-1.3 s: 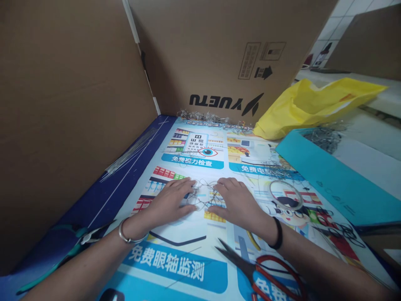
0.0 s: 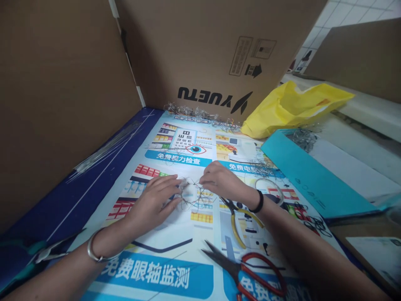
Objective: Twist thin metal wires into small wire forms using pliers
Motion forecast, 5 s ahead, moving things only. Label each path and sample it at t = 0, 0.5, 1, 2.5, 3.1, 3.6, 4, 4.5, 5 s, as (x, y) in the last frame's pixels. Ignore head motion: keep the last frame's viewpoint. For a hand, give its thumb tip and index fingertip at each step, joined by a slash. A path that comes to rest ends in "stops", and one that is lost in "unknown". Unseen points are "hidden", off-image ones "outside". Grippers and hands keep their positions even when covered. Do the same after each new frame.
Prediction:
left hand: (178, 199)/(182, 193) (177, 199)/(182, 194) (177, 199)/(182, 195) (171, 196)/(182, 194) (173, 213)/(190, 208) (170, 212)/(188, 209) (171, 210)/(188, 205) (172, 210)/(188, 205) (176, 212)/(184, 208)
right hand: (203, 184)/(200, 186) (204, 186)/(200, 185) (205, 187)/(201, 186) (197, 209)/(201, 188) (198, 208)/(200, 187) (198, 208)/(201, 187) (197, 208)/(201, 187) (196, 198)/(195, 181) (192, 197)/(189, 179)

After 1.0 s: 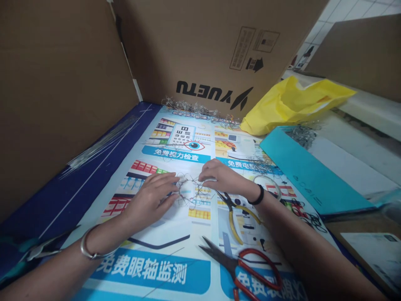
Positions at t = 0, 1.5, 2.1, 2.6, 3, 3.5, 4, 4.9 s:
left hand: (175, 195)/(180, 192) (169, 192)/(180, 190) (171, 209)/(188, 205) (167, 209)/(185, 205) (169, 206)/(186, 202) (169, 207)/(186, 201) (173, 209)/(181, 204) (191, 201)/(194, 180)
right hand: (203, 184)/(199, 183) (195, 206)/(199, 184) (195, 205)/(199, 184) (195, 205)/(199, 184) (195, 205)/(199, 184) (194, 195)/(193, 178) (190, 194)/(187, 175) (198, 196)/(196, 178)

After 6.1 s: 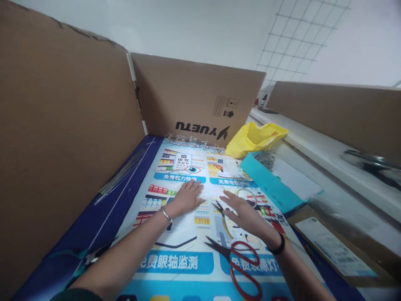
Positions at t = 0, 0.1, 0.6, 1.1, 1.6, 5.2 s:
small silver wire form: (199, 190) (199, 186) (200, 175) hidden hidden hidden
left hand: (204, 200)/(204, 186) (205, 196)/(204, 183) (209, 183)/(206, 174) (191, 181)/(188, 177) (184, 194)/(183, 198) (179, 244)/(179, 234)
right hand: (225, 211)/(221, 198) (226, 215)/(219, 202) (237, 225)/(227, 213) (224, 209)/(222, 207) (211, 208)/(210, 208) (291, 234)/(290, 237)

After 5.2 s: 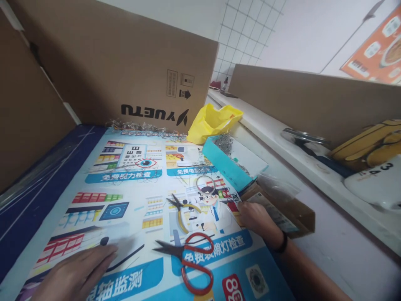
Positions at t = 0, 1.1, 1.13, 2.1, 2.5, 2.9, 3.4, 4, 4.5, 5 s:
thin metal wire strands: hidden hidden hidden hidden hidden (176, 172) (139, 219) (141, 212) (141, 207) (139, 210)
left hand: (111, 268)/(117, 251) (111, 261)/(119, 252) (112, 261)/(119, 253) (115, 262)/(123, 257) (114, 262)/(121, 259) (115, 260)/(122, 258) (130, 225)/(135, 217) (138, 215)/(142, 213) (135, 210)/(136, 211) (139, 215)/(141, 217)
right hand: (242, 211)/(242, 214) (193, 183)/(192, 182) (192, 184)/(192, 182) (180, 182)/(186, 179) (176, 179)/(178, 173) (176, 178)/(177, 178) (146, 219)/(145, 221) (147, 216)/(139, 219) (152, 206)/(149, 209) (143, 212)/(138, 211)

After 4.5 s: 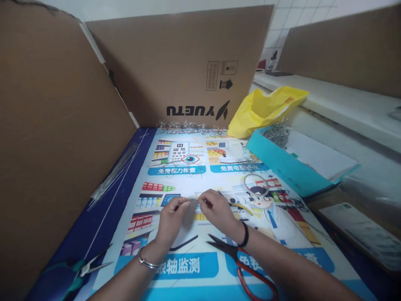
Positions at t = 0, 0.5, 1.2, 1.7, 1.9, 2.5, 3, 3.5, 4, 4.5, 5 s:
thin metal wire strands: (193, 200) (193, 203) (193, 206) (193, 203) (193, 202) (195, 210) (196, 207) (198, 211) (197, 205) (198, 208) (195, 209)
left hand: (188, 202)/(189, 203) (193, 208)/(194, 210) (190, 210)/(195, 210) (188, 208)/(190, 213) (189, 208)/(190, 213) (190, 212)/(193, 217) (189, 212)/(194, 215) (192, 217)/(192, 225) (193, 212)/(194, 219) (194, 213)/(197, 212) (193, 213)/(196, 212)
right hand: (203, 201)/(200, 203) (197, 206)/(192, 204) (197, 209)/(197, 214) (199, 205)/(195, 205) (199, 205)/(195, 206) (200, 208)/(199, 213) (201, 204)/(200, 208) (203, 206)/(201, 212) (200, 203)/(200, 197) (200, 201)/(194, 200) (198, 208)/(191, 208)

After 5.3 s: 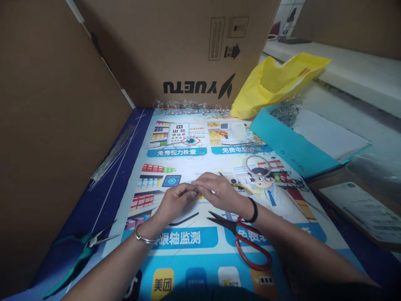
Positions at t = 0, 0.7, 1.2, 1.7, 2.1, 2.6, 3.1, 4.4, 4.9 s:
thin metal wire strands: (196, 189) (195, 189) (191, 182) stops
yellow-handled pliers: (237, 186) (237, 186) (231, 195) (228, 186) (228, 186) (228, 185) (226, 184) stops
left hand: (194, 193)/(197, 193) (194, 192)/(194, 196) (191, 186)/(189, 189) (191, 185)/(189, 188) (191, 185)/(190, 186) (184, 185)/(190, 183) (180, 182)/(184, 181) (182, 182)/(182, 184) (187, 184)/(183, 183)
right hand: (201, 188)/(191, 185) (200, 190)/(193, 187) (219, 183)/(223, 185) (226, 197)/(228, 197) (227, 197)/(227, 197) (225, 196)/(226, 194) (225, 194)/(225, 194) (222, 191)/(224, 193) (222, 191)/(224, 193)

